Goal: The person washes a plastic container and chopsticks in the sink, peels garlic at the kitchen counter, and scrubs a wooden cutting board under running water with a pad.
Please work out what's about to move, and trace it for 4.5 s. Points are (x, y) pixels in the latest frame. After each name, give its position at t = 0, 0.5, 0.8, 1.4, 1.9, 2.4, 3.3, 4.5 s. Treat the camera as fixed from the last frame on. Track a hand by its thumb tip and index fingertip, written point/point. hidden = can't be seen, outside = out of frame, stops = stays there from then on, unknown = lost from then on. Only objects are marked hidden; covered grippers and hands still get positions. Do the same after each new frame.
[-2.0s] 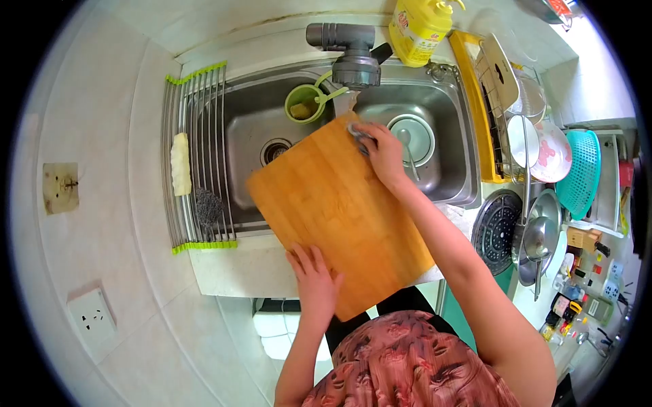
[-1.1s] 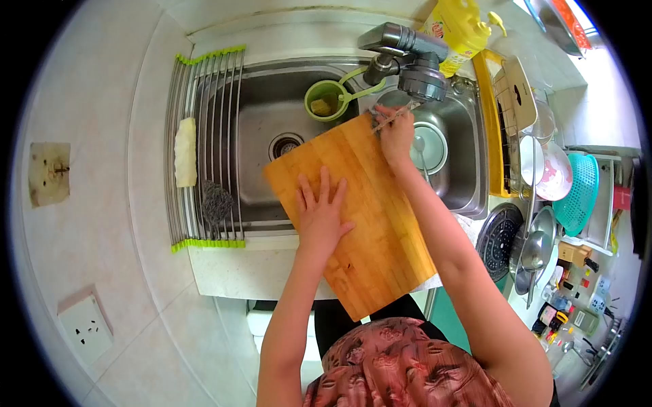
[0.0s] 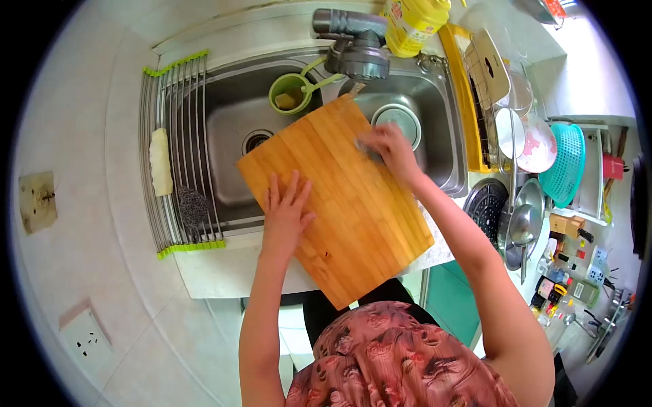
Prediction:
wooden cutting board: (335, 199) (347, 199) (350, 196) (346, 186) (347, 186) (344, 187) (343, 175) (340, 168)
gray scrubbing cloth: (367, 146) (403, 190) (407, 162) (318, 123) (350, 124) (386, 127) (352, 157) (289, 131)
left hand: (310, 215)/(309, 183) (270, 162)/(261, 137) (259, 175)/(250, 158) (278, 218)/(253, 193) (277, 217)/(253, 192) (277, 218)/(252, 193) (358, 167)/(348, 141) (283, 139)/(270, 115)
right hand: (375, 146)/(364, 140) (406, 196)/(404, 180) (409, 168)/(398, 151) (315, 151)/(310, 128) (341, 140)/(345, 120) (382, 148)/(381, 125) (419, 160)/(426, 139) (413, 151)/(418, 130)

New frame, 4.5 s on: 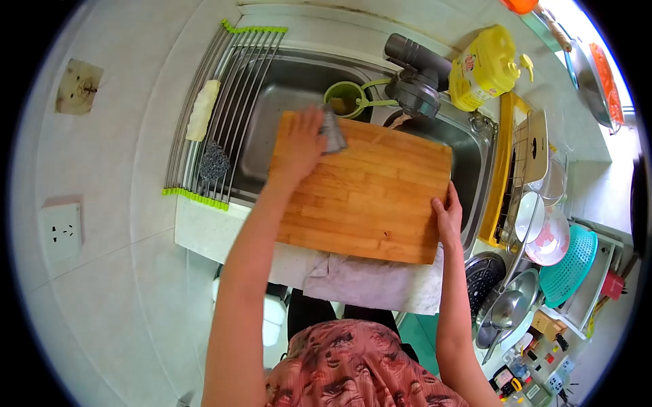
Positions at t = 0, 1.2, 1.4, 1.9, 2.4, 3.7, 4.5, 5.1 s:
wooden cutting board: (362, 187) (351, 187) (348, 185) (350, 182) (348, 188) (348, 190) (337, 189) (328, 183)
gray scrubbing cloth: (330, 133) (330, 170) (402, 149) (430, 139) (418, 153) (381, 218) (317, 156) (337, 152)
left hand: (322, 138)/(319, 111) (304, 213)/(300, 186) (302, 220)/(299, 190) (301, 223)/(300, 192) (299, 223)/(299, 193) (268, 238)/(268, 219) (264, 248)/(260, 230) (261, 244)/(256, 227)
right hand: (434, 199)/(447, 182) (338, 188)/(331, 167) (408, 152)/(404, 143) (435, 140)/(436, 131) (410, 154)/(410, 148) (382, 227)/(378, 212) (319, 165)/(318, 147) (342, 155)/(338, 141)

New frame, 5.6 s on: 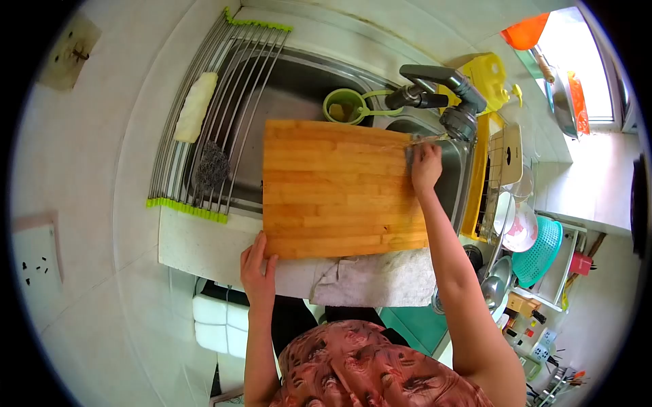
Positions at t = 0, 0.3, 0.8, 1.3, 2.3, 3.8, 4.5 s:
wooden cutting board: (348, 189) (345, 188) (338, 185) (344, 189) (358, 190) (367, 189) (373, 195)
gray scrubbing cloth: (416, 149) (314, 165) (289, 197) (285, 126) (388, 179) (343, 137) (373, 210)
left hand: (274, 256)/(264, 236) (273, 257)/(262, 235) (273, 257)/(262, 233) (273, 253)/(262, 231) (277, 248)/(267, 228) (316, 212)/(306, 179) (322, 210)/(315, 178)
right hand: (411, 147)/(411, 138) (322, 172)/(317, 156) (299, 193)/(284, 184) (292, 131)/(282, 116) (387, 189)/(388, 177) (343, 148)/(340, 135) (369, 223)/(367, 208)

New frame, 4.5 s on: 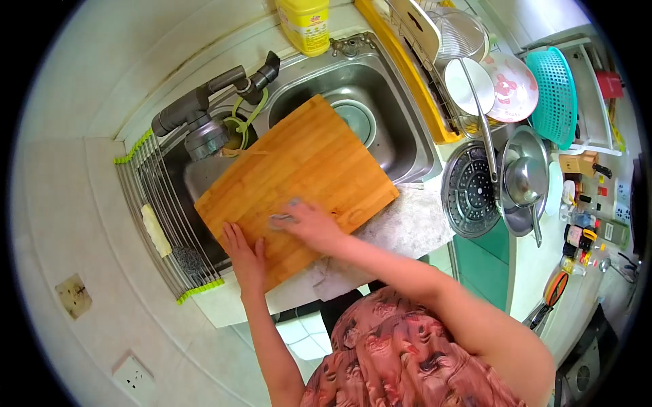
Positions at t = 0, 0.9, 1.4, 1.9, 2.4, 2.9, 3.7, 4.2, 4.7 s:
wooden cutting board: (295, 190) (290, 219) (243, 240) (235, 225) (251, 231) (291, 194) (286, 185) (285, 186) (280, 189)
gray scrubbing cloth: (285, 216) (401, 180) (409, 151) (397, 136) (415, 143) (383, 122) (234, 188) (238, 170) (231, 203)
left hand: (258, 239)/(234, 223) (252, 296)/(241, 284) (168, 299)/(163, 285) (160, 284)/(153, 270) (166, 290)/(159, 278) (203, 219)/(206, 215) (266, 266)/(251, 249) (263, 274)/(247, 261) (264, 276)/(249, 261)
right hand: (292, 228)/(276, 221) (380, 191)/(372, 161) (406, 101)/(387, 128) (384, 122)/(381, 119) (405, 118)/(394, 116) (362, 106)/(374, 109) (244, 192)/(230, 181) (251, 166)/(239, 160) (242, 198)/(227, 197)

